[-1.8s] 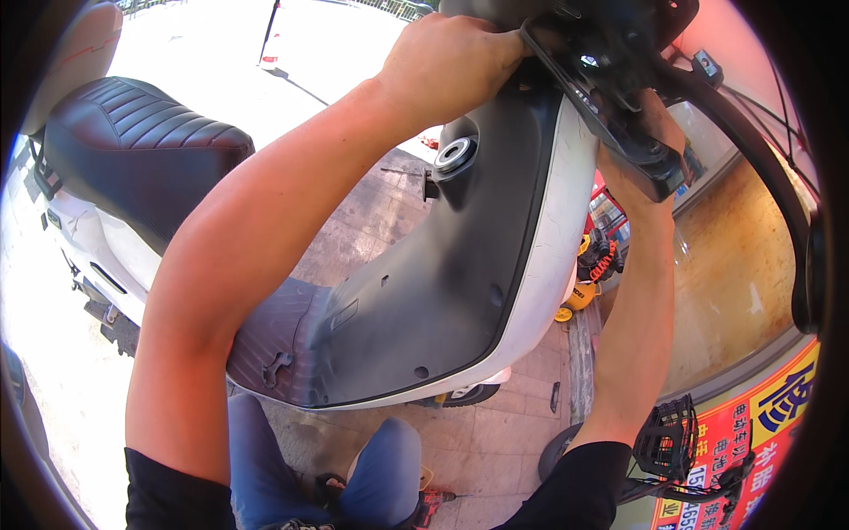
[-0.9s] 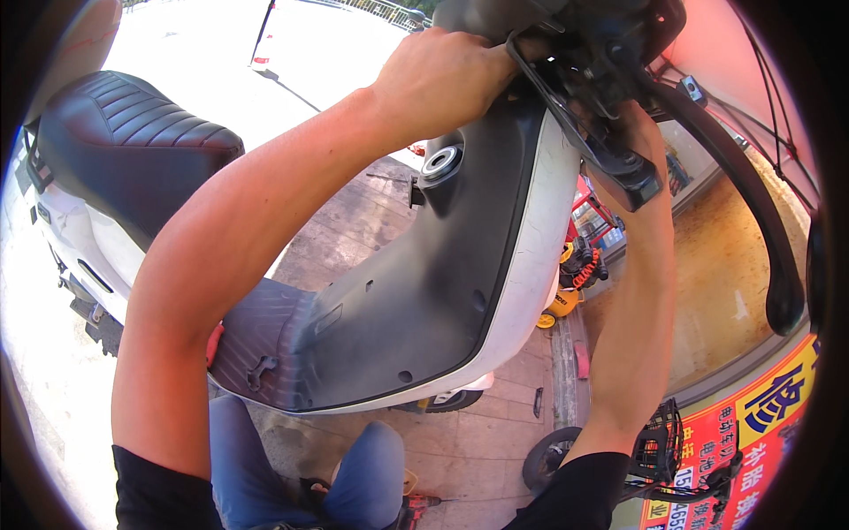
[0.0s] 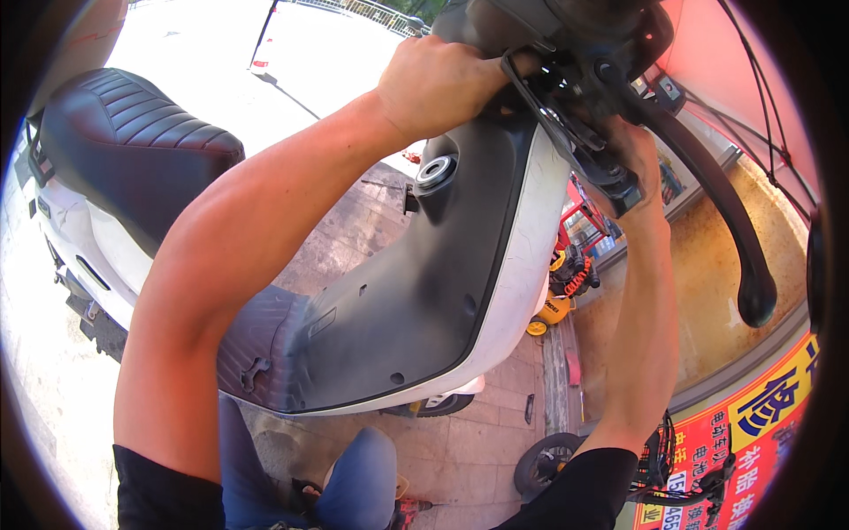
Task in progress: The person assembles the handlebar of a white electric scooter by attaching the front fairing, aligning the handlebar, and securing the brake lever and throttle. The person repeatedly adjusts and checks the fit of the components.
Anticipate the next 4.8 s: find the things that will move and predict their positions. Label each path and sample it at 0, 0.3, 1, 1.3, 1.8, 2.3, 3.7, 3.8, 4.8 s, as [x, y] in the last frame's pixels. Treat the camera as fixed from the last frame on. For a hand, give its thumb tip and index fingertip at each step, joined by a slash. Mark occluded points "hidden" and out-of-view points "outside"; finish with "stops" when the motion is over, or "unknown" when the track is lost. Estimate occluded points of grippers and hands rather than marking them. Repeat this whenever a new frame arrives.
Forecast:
black scooter handlebar fairing: [550, 37] [547, 38] [534, 45] [532, 47] [521, 34] [513, 30] [315, 58] [315, 58] [433, 156]
left hand: [490, 79]/[532, 65] [481, 80]/[531, 68] [472, 90]/[463, 64] [467, 77]/outside [501, 97]/outside [523, 86]/[475, 7] [328, 498]/[317, 514] [396, 480]/[377, 504] [530, 134]/[482, 150]
right hand: [570, 136]/[565, 107] [563, 141]/[560, 93] [554, 157]/[576, 101] [572, 160]/[635, 130] [562, 139]/[619, 89] [546, 127]/[615, 87] [562, 425]/[562, 425] [578, 419]/[577, 420] [441, 66]/[433, 50]

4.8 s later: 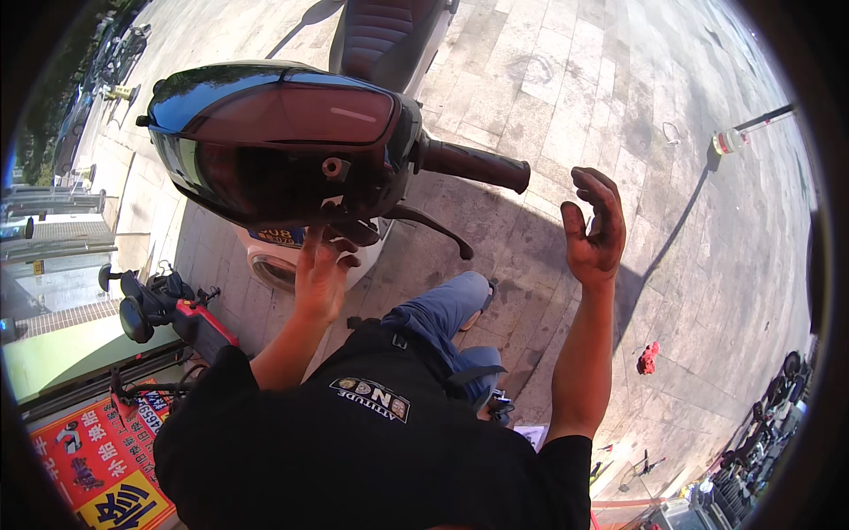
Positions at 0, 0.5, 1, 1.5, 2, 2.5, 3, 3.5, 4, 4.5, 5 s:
black scooter handlebar fairing: [281, 143] [287, 162] [233, 79] [230, 54] [231, 52] [231, 57] [253, 46] [259, 52] [271, 52] [273, 54] [254, 64]
left hand: [308, 246]/[331, 212] [284, 232]/[287, 196] [264, 192]/[296, 157] [237, 196]/[230, 180] [242, 182]/[196, 169] [273, 175]/[178, 201] [321, 188]/[310, 171] [327, 181]/[339, 162] [346, 177]/[341, 162] [343, 169]/[333, 155] [346, 176]/[329, 152]
right hand: [563, 209]/[576, 177] [476, 162]/[428, 136] [389, 110]/[362, 72] [368, 143]/[293, 111] [372, 149]/[298, 130] [366, 148]/[306, 110] [396, 118]/[355, 71] [378, 134]/[367, 81] [361, 161]/[376, 72] [358, 153]/[377, 88] [350, 155]/[375, 50]

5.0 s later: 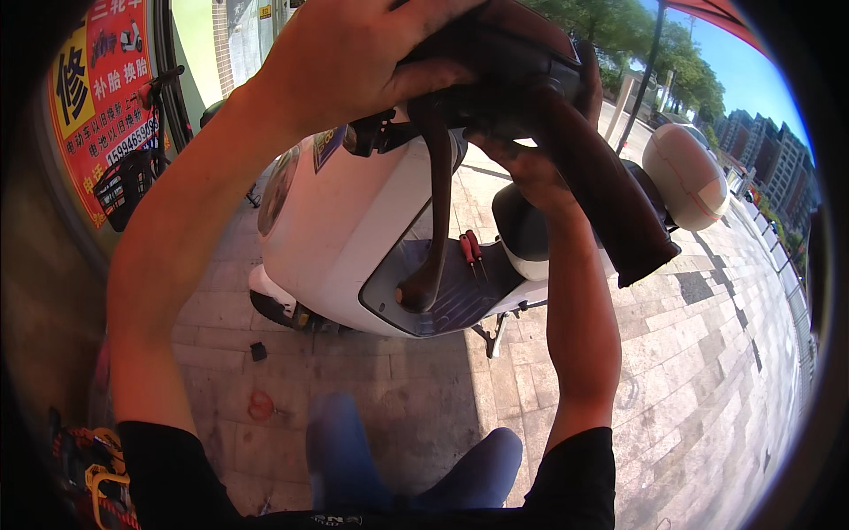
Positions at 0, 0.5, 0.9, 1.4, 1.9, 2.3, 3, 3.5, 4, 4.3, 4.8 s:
black scooter handlebar fairing: [497, 64] [489, 52] [485, 38] [485, 34] [478, 28] [480, 19] [568, 66] [541, 63] [478, 40] [474, 38] [476, 34]
left hand: [453, 75]/outside [433, 78]/outside [417, 82]/outside [414, 91]/[468, 47] [422, 101]/[451, 55] [427, 99]/[450, 55] [440, 101]/[459, 51] [427, 98]/[446, 41] [411, 102]/[440, 39] [406, 108]/[436, 43] [413, 107]/[433, 38]
right hand: [468, 135]/[592, 52] [534, 106]/[546, 14] [523, 114]/[538, 7] [521, 120]/[540, 11] [517, 136]/[584, 37] [535, 146]/[586, 33] [552, 140]/[617, 45] [534, 147]/[601, 82] [518, 140]/[543, 90] [515, 142]/[534, 99] [515, 130]/[565, 82]

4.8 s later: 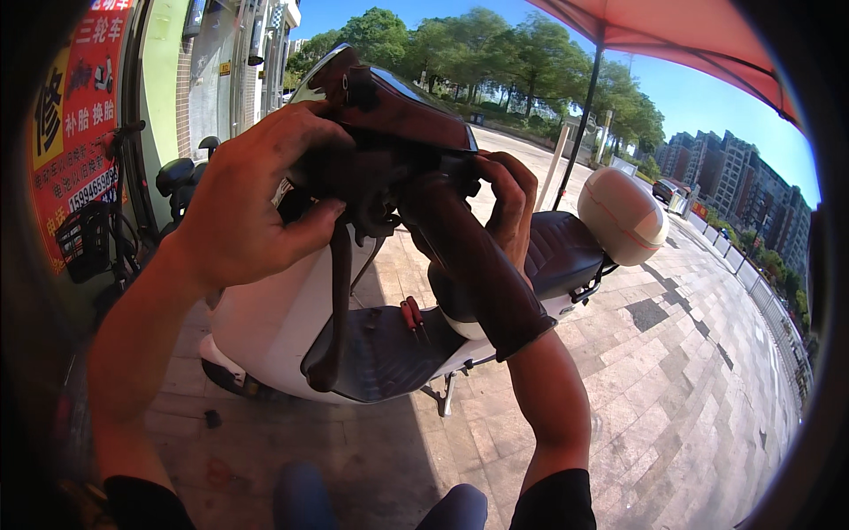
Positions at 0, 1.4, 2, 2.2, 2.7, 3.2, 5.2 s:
black scooter handlebar fairing: [385, 126] [406, 127] [415, 122] [419, 118] [424, 120] [417, 133] [411, 147]
left hand: [328, 203]/[342, 139] [382, 128]/[389, 69] [405, 138]/[392, 86] [405, 139]/[393, 90] [407, 133]/[391, 91] [416, 143]/[389, 99] [408, 146]/[393, 100]
right hand: [428, 209]/[469, 162] [415, 209]/[465, 152] [416, 200]/[475, 153] [420, 200]/[474, 153] [419, 212]/[460, 157] [424, 221]/[490, 147] [429, 217]/[484, 148]

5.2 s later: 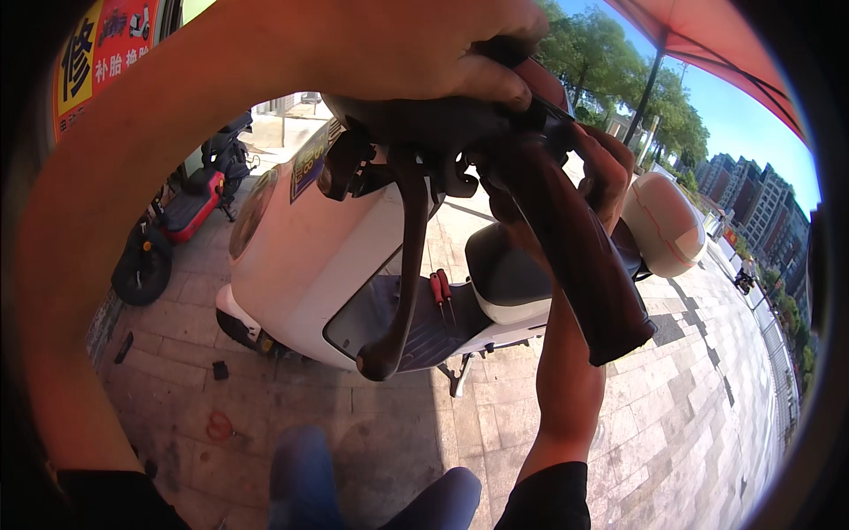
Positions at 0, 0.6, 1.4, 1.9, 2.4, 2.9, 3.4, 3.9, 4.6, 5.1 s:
black scooter handlebar fairing: [497, 106] [474, 78] [461, 78] [478, 87] [500, 94] [512, 98] [488, 101] [482, 96] [468, 106] [467, 112]
left hand: [504, 102]/[490, 48] [396, 155]/[420, 75] [388, 128]/[403, 63] [404, 157]/[412, 87] [410, 153]/[427, 83] [512, 99]/[518, 21] [501, 82]/[498, 48] [496, 79]/[501, 44] [514, 78]/[478, 37] [511, 74]/[485, 38]
right hand: [497, 190]/[575, 125] [494, 173]/[569, 136] [503, 168]/[566, 134] [498, 185]/[579, 129] [504, 191]/[586, 139] [502, 194]/[570, 141] [500, 186]/[539, 137] [518, 168]/[563, 121] [500, 190]/[515, 144] [495, 186]/[525, 135]

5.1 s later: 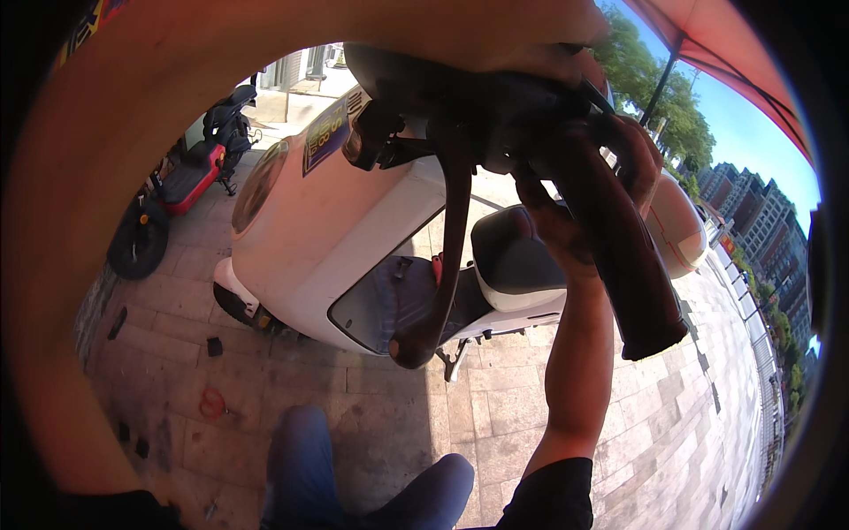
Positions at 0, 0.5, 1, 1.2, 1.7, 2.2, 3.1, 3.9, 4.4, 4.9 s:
black scooter handlebar fairing: [504, 95] [515, 87] [522, 84] [520, 88] [515, 90] [514, 100] [484, 99] [483, 67] [481, 53] [488, 58]
left hand: [557, 63]/[531, 24] [544, 73]/[547, 34] [547, 82]/[564, 35] [538, 75]/[550, 23] [549, 84]/[562, 41] [551, 78]/[538, 42] [526, 59]/[552, 14] [496, 19]/outside outside [452, 1]/outside
right hand: [520, 172]/[560, 125] [523, 165]/[608, 119] [542, 153]/[599, 120] [532, 160]/[605, 121] [518, 171]/[596, 125] [507, 190]/[576, 130] [507, 157]/[584, 109] [358, 376]/[375, 363] [335, 389]/[344, 384] [341, 387]/[348, 383]

